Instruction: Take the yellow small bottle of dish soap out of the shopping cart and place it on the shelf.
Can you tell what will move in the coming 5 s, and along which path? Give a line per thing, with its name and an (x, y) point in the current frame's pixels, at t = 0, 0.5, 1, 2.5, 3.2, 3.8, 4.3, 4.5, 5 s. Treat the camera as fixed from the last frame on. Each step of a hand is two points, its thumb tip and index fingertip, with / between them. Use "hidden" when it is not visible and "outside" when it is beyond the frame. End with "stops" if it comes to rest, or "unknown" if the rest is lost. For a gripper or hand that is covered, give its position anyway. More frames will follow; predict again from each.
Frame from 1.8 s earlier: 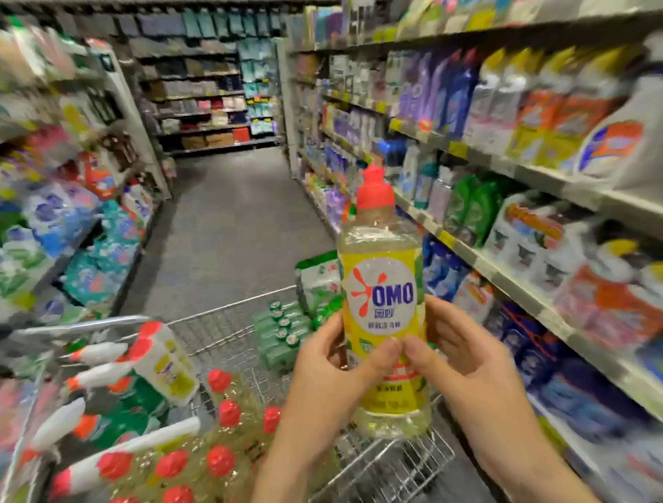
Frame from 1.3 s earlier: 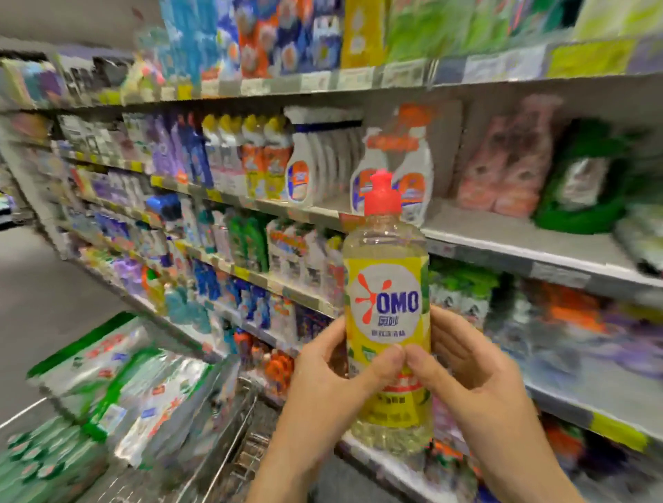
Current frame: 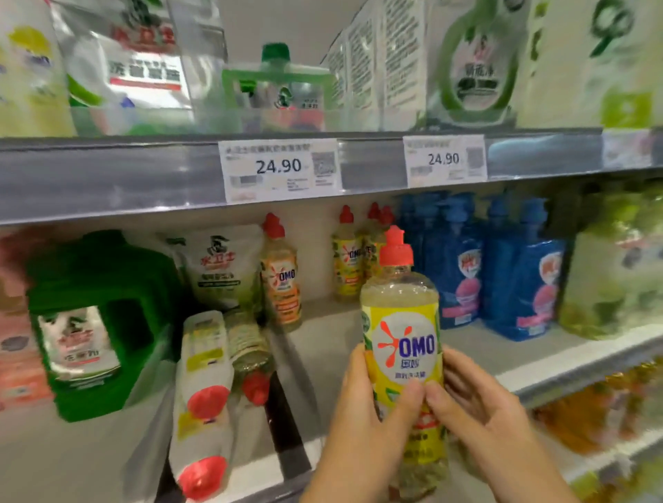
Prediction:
yellow-label dish soap bottle: (404, 368) (398, 305) (368, 274) (358, 265) stops
left hand: (430, 379)/(402, 343) (431, 311)/(383, 300) (370, 290)/(348, 276) (401, 329)/(405, 317) outside unknown
right hand: (424, 395)/(421, 351) (402, 322)/(399, 297) (376, 280)/(367, 286) (417, 338)/(408, 331) outside unknown

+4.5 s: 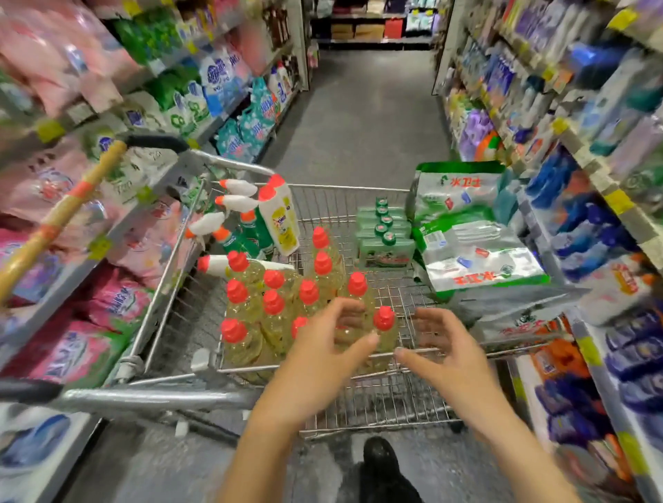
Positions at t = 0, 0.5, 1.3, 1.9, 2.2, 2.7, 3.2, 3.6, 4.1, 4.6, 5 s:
yellow-label dish soap bottle: (382, 337) (380, 333) (423, 188) (396, 136) (450, 173) outside hidden hidden hidden hidden hidden
left hand: (382, 333)/(376, 306) (360, 293)/(359, 284) (419, 229)/(403, 189) (402, 130)/(406, 125) (454, 161)/(466, 144) unknown
right hand: (390, 353)/(407, 312) (359, 356)/(368, 313) (409, 162)/(427, 150) (424, 116)/(429, 72) (461, 164)/(506, 103) unknown

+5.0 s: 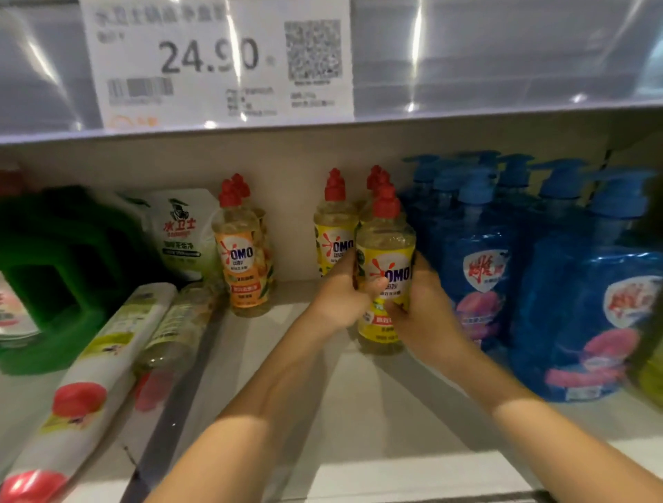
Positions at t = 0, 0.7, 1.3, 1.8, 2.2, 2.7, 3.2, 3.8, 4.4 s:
yellow-label dish soap bottle: (384, 278) (389, 261) (380, 263) stops
left hand: (386, 278)/(376, 247) (390, 262)/(378, 246) (355, 307)/(356, 302) outside/(198, 475) unknown
right hand: (385, 295)/(398, 251) (383, 313)/(392, 279) (365, 328)/(365, 302) outside/(189, 493) unknown

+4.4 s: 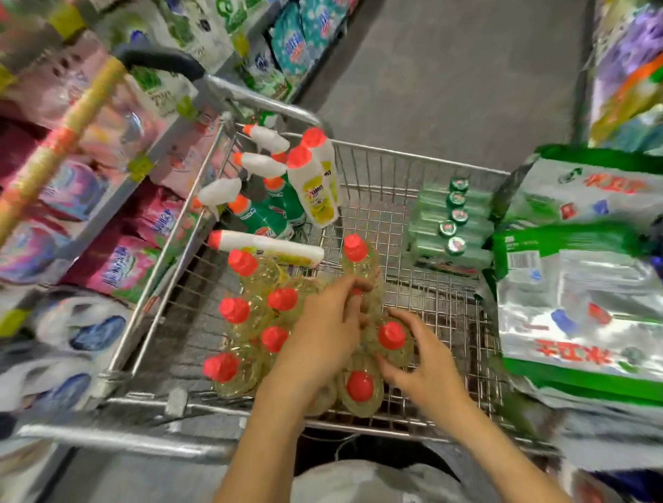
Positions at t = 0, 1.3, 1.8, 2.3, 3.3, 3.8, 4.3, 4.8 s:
orange-label dish soap bottle: (390, 344) (431, 317) hidden hidden hidden hidden hidden hidden
left hand: (358, 294)/(378, 288) (405, 367)/(442, 277) unknown
right hand: (368, 363)/(382, 311) (413, 387)/(490, 283) unknown

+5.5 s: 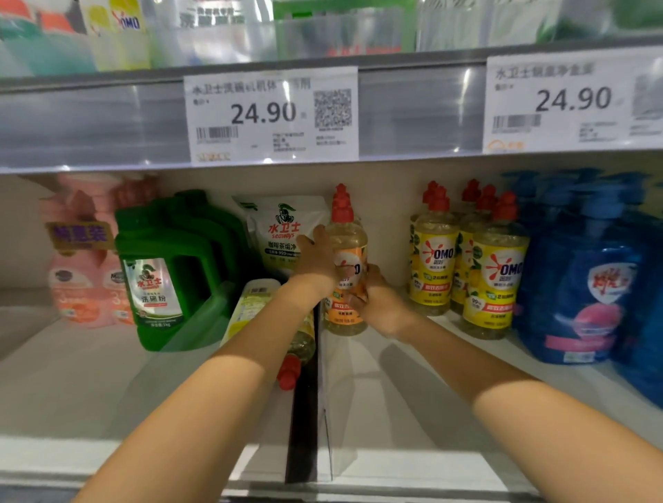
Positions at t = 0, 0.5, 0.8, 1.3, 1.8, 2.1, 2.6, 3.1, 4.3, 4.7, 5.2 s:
left hand: (352, 266)/(324, 227) (332, 342)/(331, 302) (310, 452)/(320, 392) unknown
right hand: (346, 293)/(356, 269) (369, 359)/(373, 321) (373, 501)/(370, 430) unknown

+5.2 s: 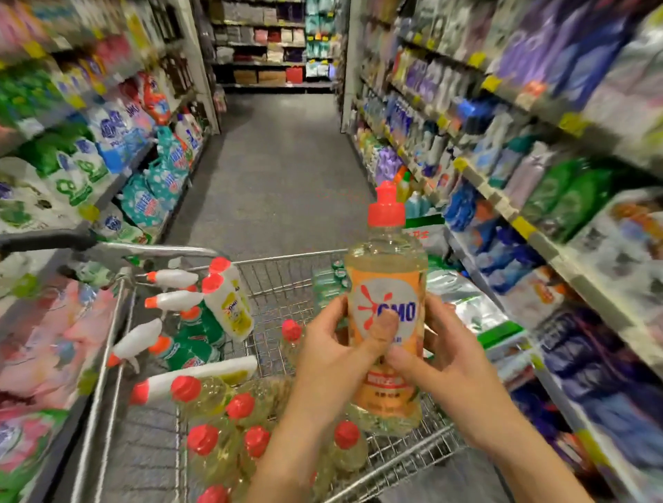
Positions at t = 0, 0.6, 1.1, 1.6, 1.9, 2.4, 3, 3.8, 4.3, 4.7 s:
orange-label dish soap bottle: (386, 319) outside hidden hidden hidden hidden hidden hidden hidden hidden
left hand: (396, 321)/(390, 301) outside unknown
right hand: (381, 350)/(387, 293) outside unknown

